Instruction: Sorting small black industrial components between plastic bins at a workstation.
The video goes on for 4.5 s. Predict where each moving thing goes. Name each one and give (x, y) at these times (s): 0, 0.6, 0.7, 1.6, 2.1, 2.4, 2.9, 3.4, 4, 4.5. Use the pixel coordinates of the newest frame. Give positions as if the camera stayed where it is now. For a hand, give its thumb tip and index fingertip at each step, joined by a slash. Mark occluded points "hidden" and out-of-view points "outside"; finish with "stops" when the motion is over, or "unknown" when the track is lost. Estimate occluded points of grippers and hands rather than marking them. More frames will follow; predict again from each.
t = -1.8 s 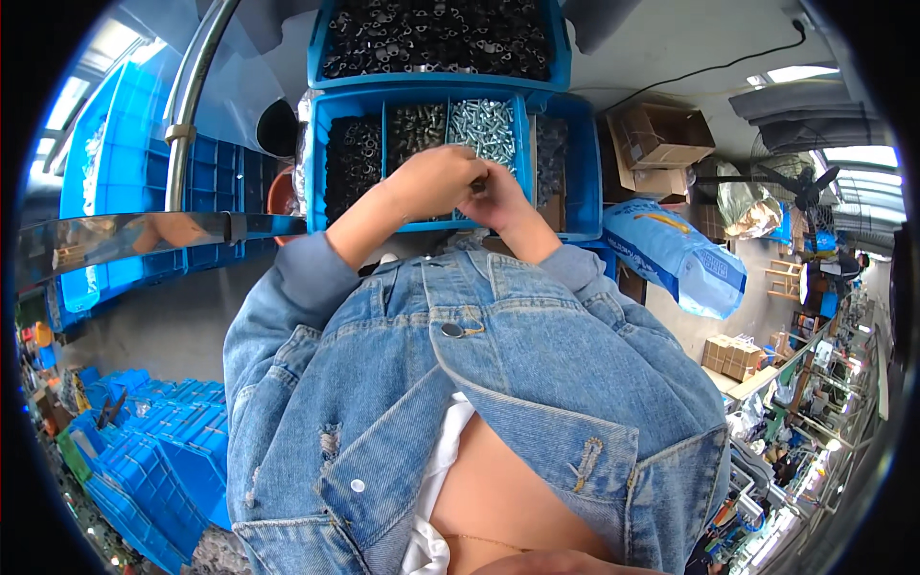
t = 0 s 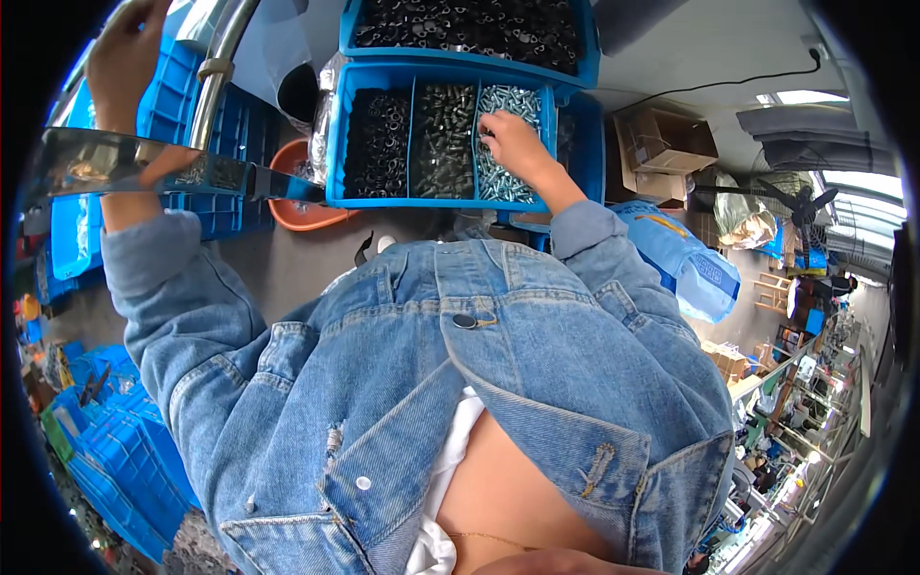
black metal bracket with screws: hidden hidden hidden hidden (530, 48) (509, 135) (506, 152) (500, 158) (503, 161) (499, 167)
left hand: (157, 11)/(151, 2) (241, 212)/(236, 231) (299, 246)/(292, 255) (368, 158)/(372, 151) (370, 156)/(373, 152) (379, 145)/(384, 139) (388, 146)/(381, 148) (370, 130)/(385, 145) (430, 138)/(423, 132) (488, 155)/(482, 144)
right hand: (486, 140)/(487, 128) (485, 140)/(489, 136) (487, 141)/(491, 137) outside/(495, 1) (526, 42)/(515, 54) (513, 115)/(499, 124) (507, 133)/(496, 140) (499, 139)/(490, 147) (515, 135)/(490, 144) (514, 140)/(489, 148)

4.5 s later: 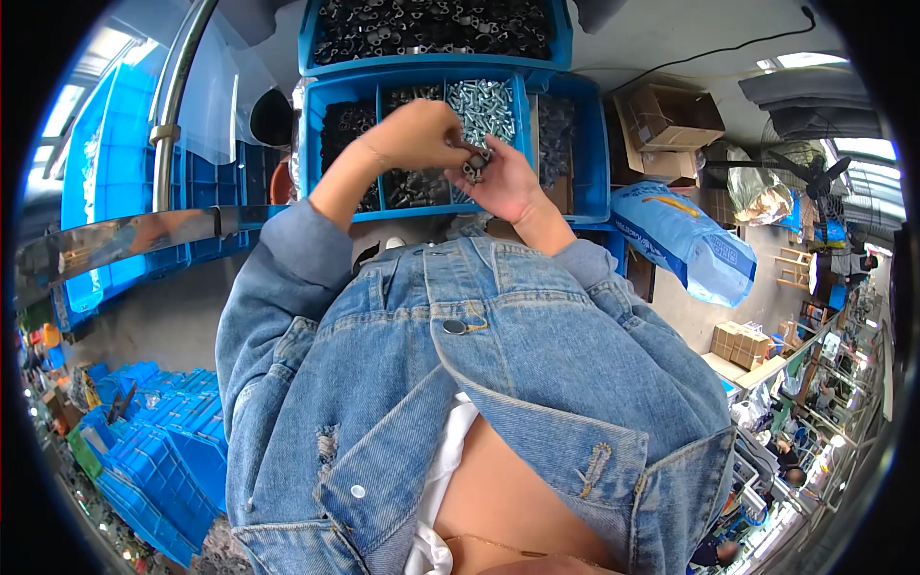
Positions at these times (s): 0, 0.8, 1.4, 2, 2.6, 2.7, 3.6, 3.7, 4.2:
black metal bracket with screws: (474, 167) (306, 97) hidden hidden hidden hidden hidden hidden hidden
black metal bracket with screws: hidden hidden hidden hidden hidden hidden hidden (497, 90) (480, 155)
left hand: (458, 157)/(453, 146) (314, 255)/(305, 223) (321, 230)/(322, 199) (355, 166)/(356, 161) (357, 158)/(362, 164) (382, 152)/(381, 160) (392, 149)/(384, 147) (396, 147)/(391, 143) (440, 153)/(448, 138)
right hand: (487, 137)/(462, 149) (300, 68)/(286, 85) (475, 103)/(474, 84) (494, 133)/(483, 123) (489, 154)/(486, 152) (501, 152)/(488, 156) (483, 35)/(492, 48) (482, 66)/(490, 85) (480, 134)/(471, 140)

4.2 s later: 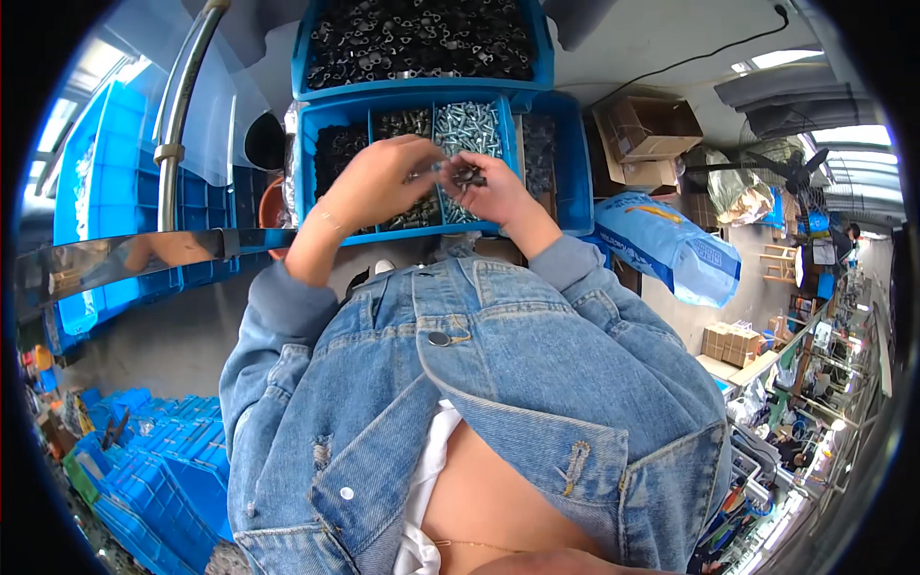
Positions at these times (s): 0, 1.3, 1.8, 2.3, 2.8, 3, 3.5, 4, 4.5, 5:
black metal bracket with screws: hidden hidden hidden hidden hidden hidden (473, 154) (452, 181) (335, 121) hidden
left hand: (431, 176)/(439, 161) (307, 267)/(302, 235) (341, 196)/(345, 190) (350, 206)/(348, 207) (392, 185)/(377, 180) (389, 189)/(379, 184) (396, 179)/(385, 167) (430, 194)/(439, 178) (313, 280)/(310, 270) (305, 268)/(300, 235)
right hand: (467, 156)/(458, 162) (458, 135)/(455, 119) (459, 183)/(458, 174) (437, 157)/(442, 150) (450, 39)/(447, 43) (455, 43)/(452, 52) (469, 136)/(459, 150) (453, 159)/(442, 161) (326, 90)/(315, 112) (350, 33)/(334, 49)

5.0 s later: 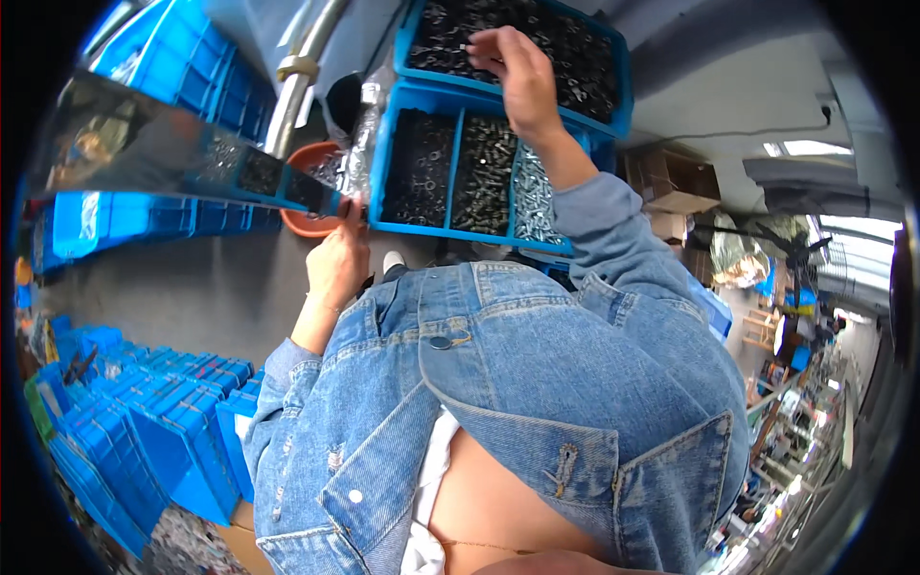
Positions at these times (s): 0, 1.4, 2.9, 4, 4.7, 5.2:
left hand: (358, 242)/(364, 206) (408, 182)/(408, 182) (444, 203)/(438, 197) (377, 252)/(381, 238) (378, 236)/(383, 204) (422, 183)/(424, 182)
right hand: (506, 33)/(478, 39) (528, 174)/(522, 175) (568, 103)/(558, 106) (367, 60)/(360, 67) (537, 189)/(525, 162) (519, 202)/(513, 190)

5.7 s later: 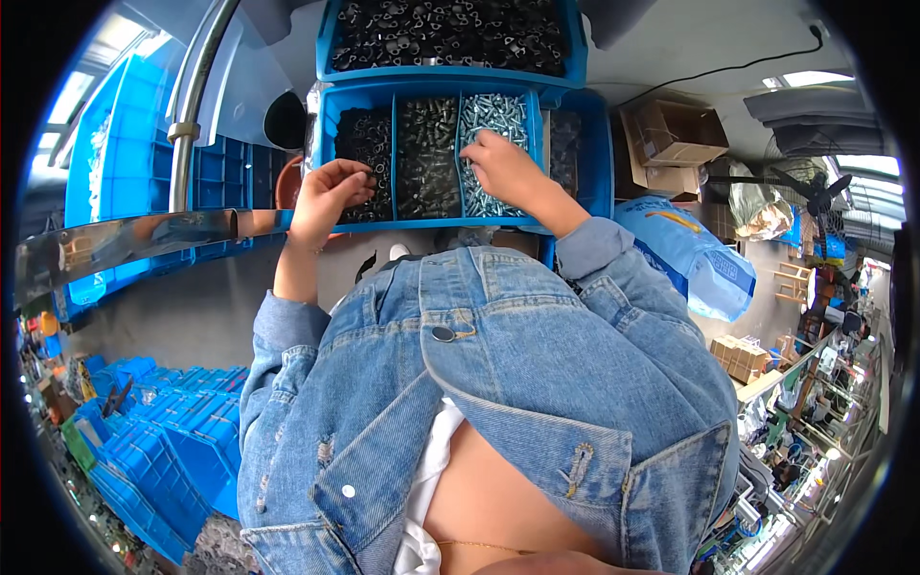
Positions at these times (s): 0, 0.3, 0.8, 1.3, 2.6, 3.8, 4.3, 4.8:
black metal bracket with screws: hidden hidden hidden hidden hidden hidden (474, 63) (481, 167)
small bunch of dark bolts and washers: hidden hidden hidden (370, 215) (373, 217) (390, 207) (381, 196) hidden
left hand: (361, 174)/(369, 176) (399, 180)/(398, 186) (399, 195)/(393, 191) (386, 219)/(376, 215) (392, 227)/(382, 222) (405, 214)/(395, 206) (398, 202)/(387, 197) (467, 164)/(473, 154)
right hand: (475, 168)/(469, 161) (475, 161)/(468, 157) (497, 70)/(493, 81) (431, 154)/(431, 151) (432, 32)/(439, 23) (456, 37)/(462, 23) (482, 48)/(462, 60) (478, 139)/(457, 139)

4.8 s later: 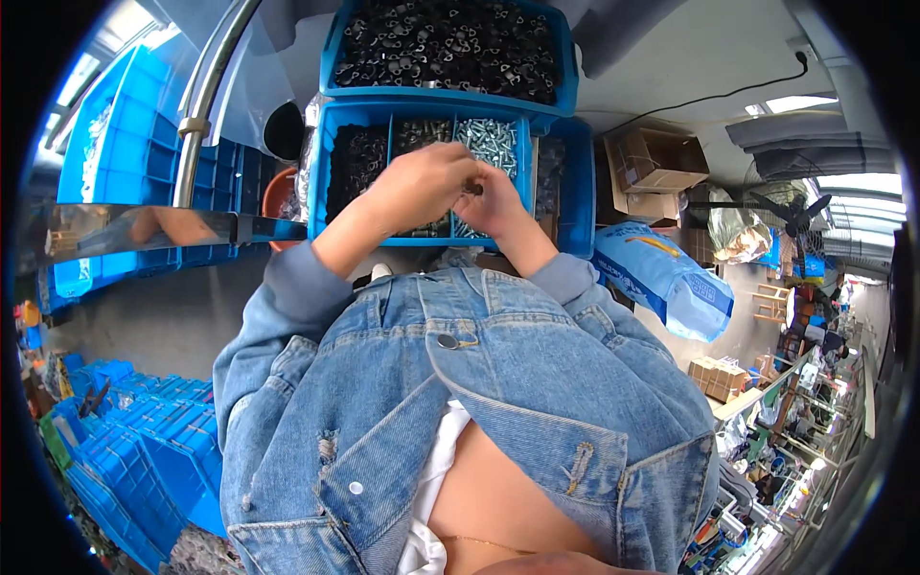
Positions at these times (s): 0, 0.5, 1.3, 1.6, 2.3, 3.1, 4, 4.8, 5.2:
black metal bracket with screws: (473, 188) (315, 110) hidden hidden hidden hidden hidden hidden hidden
left hand: (462, 185)/(469, 175) (316, 264)/(307, 228) (375, 168)/(385, 153) (368, 185)/(368, 181) (372, 181)/(379, 181) (398, 207)/(394, 201) (475, 197)/(475, 189) (325, 269)/(327, 252) (314, 262)/(312, 227)
right hand: (471, 161)/(452, 160) (300, 89)/(295, 108) (478, 159)/(470, 141) (473, 180)/(465, 164) (460, 150)/(461, 139) (462, 32)/(473, 36) (479, 168)/(469, 176) (315, 77)/(298, 93) (482, 75)/(453, 84)

